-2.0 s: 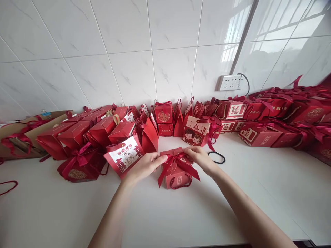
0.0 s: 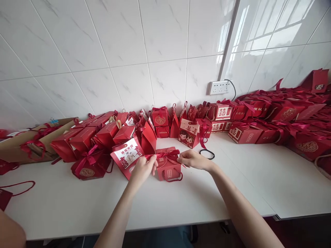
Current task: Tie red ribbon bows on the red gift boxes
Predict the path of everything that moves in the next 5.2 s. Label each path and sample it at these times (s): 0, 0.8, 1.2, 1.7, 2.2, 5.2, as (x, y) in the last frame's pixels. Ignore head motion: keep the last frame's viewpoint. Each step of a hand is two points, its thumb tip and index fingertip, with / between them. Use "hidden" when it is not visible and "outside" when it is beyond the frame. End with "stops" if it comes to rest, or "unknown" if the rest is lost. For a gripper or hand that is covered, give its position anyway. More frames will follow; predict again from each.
red gift box with bow and gold characters: (168, 165) (168, 164) (162, 169) (152, 200) (157, 207) hidden
left hand: (158, 157)/(155, 167) (161, 179)/(159, 188) (144, 169)/(147, 166) (155, 237)/(157, 245) outside unknown
right hand: (176, 160)/(187, 164) (175, 173)/(171, 142) (170, 180)/(166, 144) (166, 212)/(175, 180) (167, 224)/(191, 183) unknown

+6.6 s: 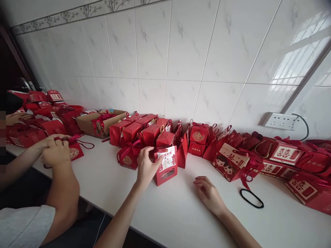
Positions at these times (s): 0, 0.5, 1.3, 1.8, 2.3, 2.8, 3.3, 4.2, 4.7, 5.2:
triangular red gift box with white illustrated flap: (166, 165) (212, 184) (217, 190) (218, 190) (218, 190) (198, 158) (192, 153) (198, 155) stops
red gift box with round gold emblem and ribbon: (130, 156) (130, 156) (130, 156) (130, 156) (130, 156) (130, 156) (130, 156) (146, 165) (193, 182) (211, 189)
left hand: (160, 155)/(154, 149) (213, 172)/(208, 173) (216, 175)/(214, 174) (217, 175)/(213, 178) (215, 177)/(211, 180) (202, 179)/(204, 164) (201, 176)/(203, 162) (151, 172)/(130, 160) (178, 155)/(176, 153) (202, 187)/(200, 165)
right hand: (197, 184)/(194, 186) (232, 178)/(230, 170) (223, 167)/(222, 173) (225, 165)/(225, 169) (229, 172)/(227, 167) (202, 176)/(202, 169) unknown

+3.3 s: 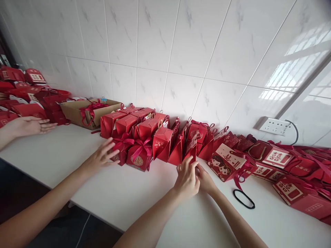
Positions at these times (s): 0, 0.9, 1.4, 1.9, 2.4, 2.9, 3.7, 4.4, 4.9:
triangular red gift box with white illustrated flap: (189, 152) (198, 154) stops
red gift box with round gold emblem and ribbon: (140, 156) (140, 162) (190, 183) (208, 195) (209, 191) stops
left hand: (198, 176)/(201, 162) (145, 170)/(123, 156) (177, 153)/(173, 151) (202, 189)/(198, 165) (193, 166)/(191, 170) (197, 176)/(186, 185) (203, 196)/(185, 191) (204, 199)/(190, 202) (187, 175)/(170, 177)

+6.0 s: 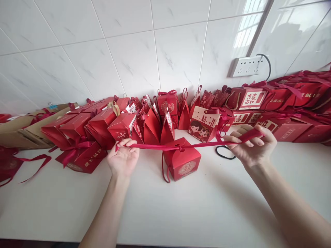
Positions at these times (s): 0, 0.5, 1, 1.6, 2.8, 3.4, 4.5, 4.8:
red gift box with round gold emblem and ribbon: (182, 160) (180, 159) (178, 176) (177, 180) (181, 182) (182, 184) stops
left hand: (121, 144)/(116, 147) (121, 144)/(116, 147) (123, 140)/(126, 139) (169, 170)/(157, 173) (167, 171)/(158, 181) (167, 173)/(155, 180) (165, 184)/(153, 191) (164, 182)/(153, 190)
right hand: (255, 129)/(260, 141) (249, 131)/(257, 142) (246, 150)/(245, 171) (195, 170)/(208, 172) (207, 176)/(218, 207) (202, 182)/(227, 207) (201, 181)/(216, 197) (205, 184)/(219, 195)

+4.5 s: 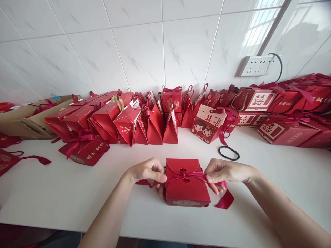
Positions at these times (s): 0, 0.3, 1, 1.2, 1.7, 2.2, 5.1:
red gift box with round gold emblem and ribbon: (186, 183) (186, 183) (187, 183) (187, 183) (187, 183) (187, 184) (176, 181)
left hand: (168, 181)/(156, 187) (168, 179)/(155, 186) (169, 180)/(164, 188) (169, 180)/(163, 188) (169, 180)/(162, 188) (169, 180)/(163, 189) (159, 180)/(157, 186)
right hand: (205, 180)/(219, 197) (209, 183)/(221, 195) (202, 182)/(212, 196) (202, 182)/(213, 196) (202, 182)/(214, 196) (202, 183)/(214, 195) (176, 172)/(184, 171)

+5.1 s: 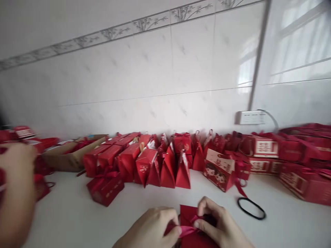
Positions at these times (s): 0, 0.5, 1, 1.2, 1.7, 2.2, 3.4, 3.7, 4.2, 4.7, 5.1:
red gift box with round gold emblem and ribbon: (194, 231) (197, 239) (200, 247) outside outside outside outside outside (201, 243) (203, 232) (206, 228)

